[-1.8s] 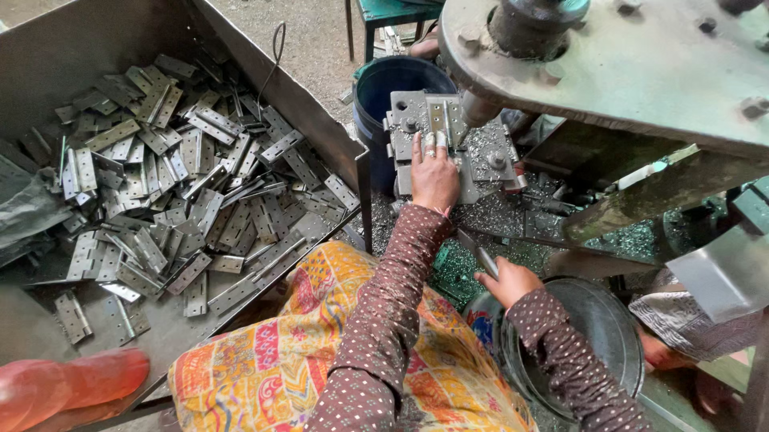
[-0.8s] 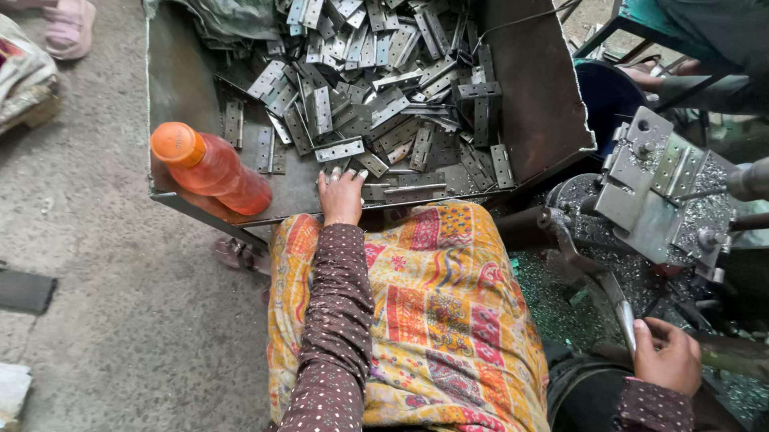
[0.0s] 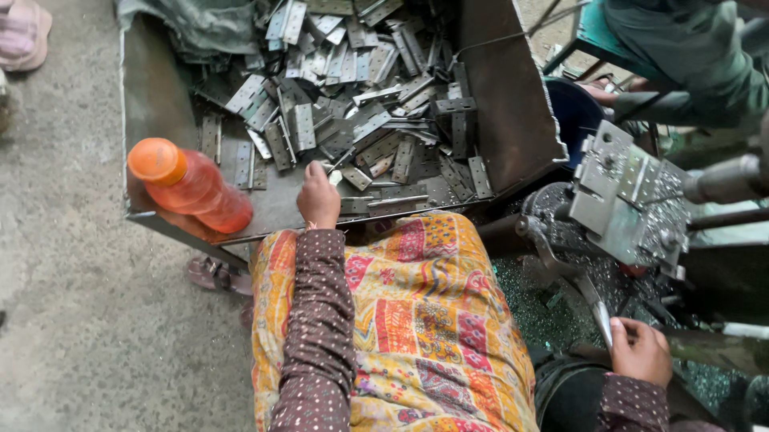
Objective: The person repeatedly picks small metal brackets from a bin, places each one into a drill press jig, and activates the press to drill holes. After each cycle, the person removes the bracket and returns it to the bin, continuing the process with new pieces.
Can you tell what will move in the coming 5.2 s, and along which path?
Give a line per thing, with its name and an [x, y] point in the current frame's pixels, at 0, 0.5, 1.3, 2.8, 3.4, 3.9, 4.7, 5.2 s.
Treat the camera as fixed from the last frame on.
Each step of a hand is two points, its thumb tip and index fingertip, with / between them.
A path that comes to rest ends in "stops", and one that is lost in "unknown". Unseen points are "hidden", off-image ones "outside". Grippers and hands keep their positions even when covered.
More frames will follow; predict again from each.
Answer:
metal press lever: [582, 283] [593, 309] [569, 317] [566, 310] [587, 317] [593, 314] [589, 313] [554, 317]
steel hinge bracket: [340, 162] [565, 217] [626, 231] [639, 191] [621, 239] [657, 241] [620, 242] [621, 231]
left hand: [323, 177]/[318, 167] [557, 234]/[567, 221] [623, 254]/[619, 233] [624, 231]/[606, 233] [619, 276]/[606, 267] [668, 273]/[669, 268] [618, 263]/[626, 232] [617, 258]/[621, 235]
right hand: [612, 324]/[619, 328] [610, 343]/[615, 342] [566, 349]/[580, 345] [550, 347]/[571, 354] [592, 341]/[605, 337] [599, 344]/[608, 341] [595, 341]/[604, 336] [540, 348]/[555, 351]

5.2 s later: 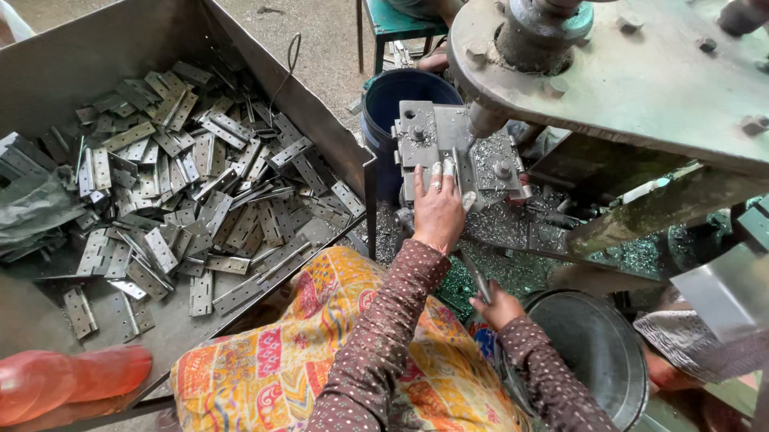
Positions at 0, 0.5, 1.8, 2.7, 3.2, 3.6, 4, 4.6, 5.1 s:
metal press lever: [470, 266] [467, 271] [471, 267] [467, 230] [481, 233] [468, 230] [473, 234] [462, 240] [475, 247]
steel hinge bracket: [457, 172] [455, 172] [449, 137] [451, 128] stops
steel hinge bracket: [216, 212] [216, 212] [216, 212] [216, 212] [216, 212] [216, 212] [201, 242] [182, 236] [419, 205]
left hand: [456, 198]/[450, 178] [453, 198]/[447, 177] [456, 176]/[446, 184] [202, 266]/[174, 253] [185, 244]/[185, 237] [187, 254]/[173, 242] [213, 214]/[208, 208] [225, 255]/[196, 243] [404, 197]/[401, 181]
right hand: [472, 301]/[489, 294] [470, 300]/[483, 295] [477, 296]/[493, 294] [505, 242]/[516, 239] [506, 244]/[516, 243] [506, 244]/[516, 242] [509, 248]/[518, 247] [493, 256]/[499, 250] [496, 265]/[503, 258]

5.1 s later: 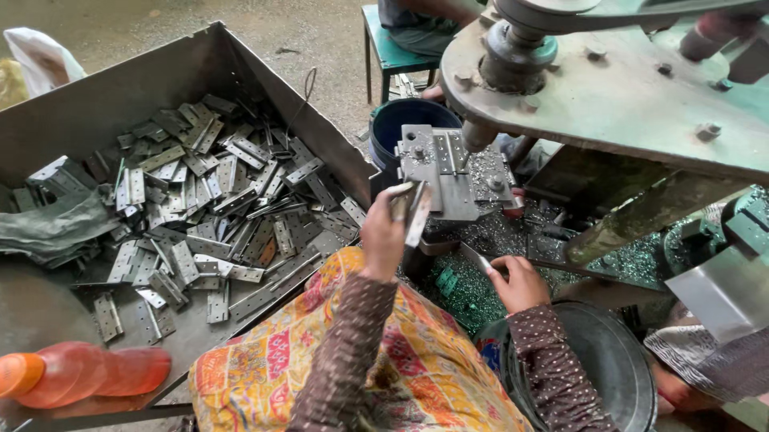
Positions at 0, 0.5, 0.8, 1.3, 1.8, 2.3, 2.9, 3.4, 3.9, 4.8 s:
metal press lever: [470, 253] [472, 257] [474, 269] [472, 265] [474, 261] [474, 274] [474, 268] [472, 264] stops
steel hinge bracket: [449, 152] [449, 152] [449, 152] [444, 133] [445, 135] [448, 136] hidden hidden hidden hidden
steel hinge bracket: [416, 212] [454, 192] [451, 181] [449, 169] [451, 171] [452, 174] [447, 155] [444, 154] [460, 218] [455, 189]
left hand: [401, 204]/[398, 190] [456, 215]/[447, 195] [452, 203]/[442, 186] [450, 198]/[446, 190] [454, 200]/[448, 198] [450, 200]/[447, 199] [447, 190]/[442, 197] [450, 186]/[442, 193] [464, 221]/[463, 213] [462, 213]/[447, 193]
right hand: [490, 269]/[496, 264] [485, 270]/[493, 261] [477, 290]/[493, 281] [478, 300]/[496, 297] [478, 292]/[500, 290] [478, 301]/[494, 299] [482, 302]/[501, 299] [483, 288]/[496, 288] [491, 268]/[502, 259] [490, 274]/[498, 267]

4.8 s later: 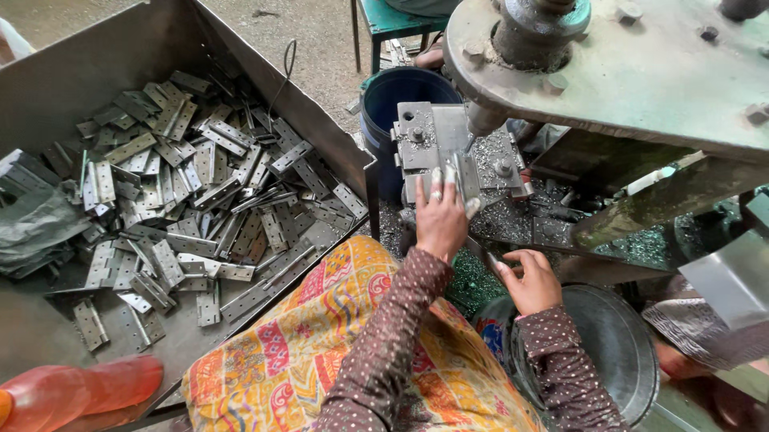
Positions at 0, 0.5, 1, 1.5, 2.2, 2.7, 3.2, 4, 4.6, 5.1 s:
metal press lever: [479, 251] [474, 267] [475, 264] [478, 270] [481, 270] [473, 232] [473, 235] [482, 251] [478, 252] [477, 258]
steel hinge bracket: [461, 175] [457, 166] [455, 148] [455, 141] [449, 129] [449, 129] [449, 129] [449, 129] [449, 125] [447, 120]
steel hinge bracket: [168, 263] [168, 263] [168, 263] [168, 263] [168, 263] [168, 263] [166, 284] [450, 186] [456, 167] [454, 163]
left hand: [470, 203]/[454, 180] [462, 193]/[450, 172] [457, 189]/[452, 183] [460, 185]/[450, 184] [430, 214]/[426, 194] [207, 275]/[185, 275] [175, 287]/[164, 287] [452, 215]/[454, 188] [457, 198]/[452, 181] [456, 194]/[452, 188]
right hand: [500, 265]/[508, 257] [477, 297]/[491, 293] [477, 299]/[490, 293] [478, 300]/[489, 297] [475, 293]/[491, 282] [506, 254]/[520, 244] [505, 258]/[517, 249] [498, 266]/[507, 256] [492, 275]/[502, 264] [482, 290]/[502, 285]

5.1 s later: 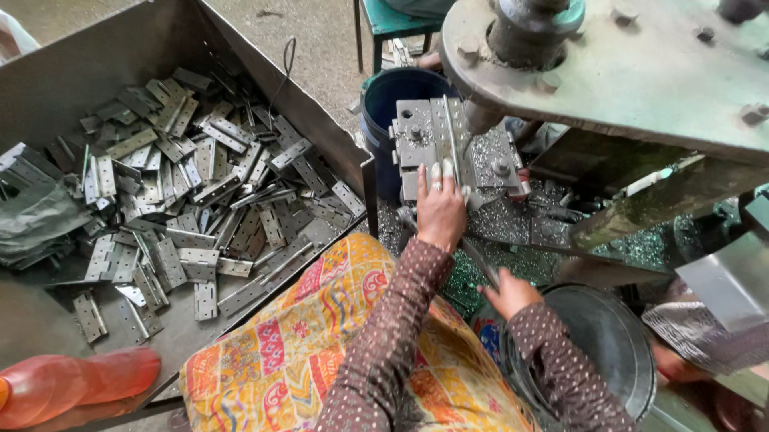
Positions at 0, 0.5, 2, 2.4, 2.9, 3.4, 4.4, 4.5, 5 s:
steel hinge bracket: [453, 161] [451, 156] [449, 134] [454, 162] [474, 194] [432, 179] [450, 154] [451, 158] [450, 141]
left hand: [455, 192]/[451, 186] [454, 186]/[449, 185] [454, 169]/[447, 167] [462, 198]/[455, 197] [472, 200]/[469, 194] [441, 200]/[426, 177] [455, 185]/[448, 179] [451, 184]/[447, 177] [451, 173]/[445, 172]
right hand: [481, 290]/[501, 285] [482, 293]/[501, 289] [485, 269]/[499, 258] [485, 270]/[499, 260] [488, 270]/[499, 262] [486, 271]/[500, 260] [481, 288]/[502, 281] [477, 294]/[494, 288] [481, 288]/[499, 282]

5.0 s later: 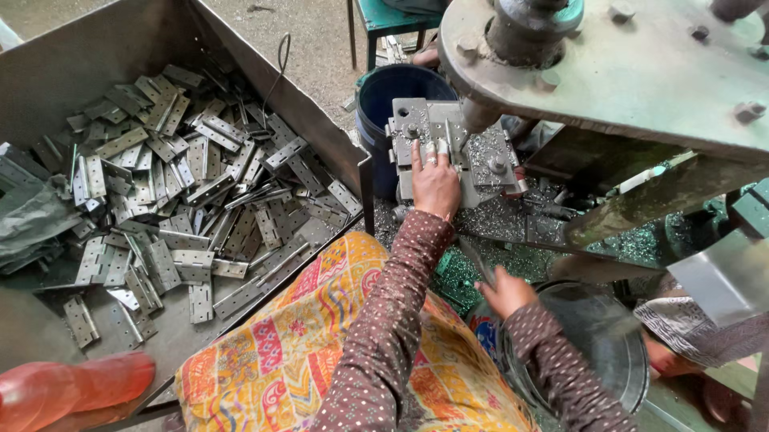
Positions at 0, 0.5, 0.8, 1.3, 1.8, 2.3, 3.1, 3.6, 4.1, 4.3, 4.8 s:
metal press lever: [475, 257] [473, 253] [476, 264] [475, 244] [474, 239] [475, 248] [477, 254] [471, 268] [474, 261] [478, 249] [476, 251]
steel hinge bracket: [448, 139] [446, 128] [451, 128] [451, 128] [451, 128] [451, 128] [448, 124] [449, 121] [446, 100] [447, 101] hidden
steel hinge bracket: [192, 258] [192, 258] [192, 258] [192, 258] [186, 264] [245, 224] [457, 168] [457, 165] [454, 143] [455, 143] [450, 135]
left hand: [450, 171]/[444, 170] [453, 169]/[446, 173] [458, 184]/[449, 179] [217, 271]/[189, 268] [188, 262]/[182, 261] [262, 234]/[244, 224] [458, 198]/[451, 190] [454, 200]/[451, 183] [453, 188]/[450, 184] [454, 178]/[450, 179] [451, 174]/[449, 179]

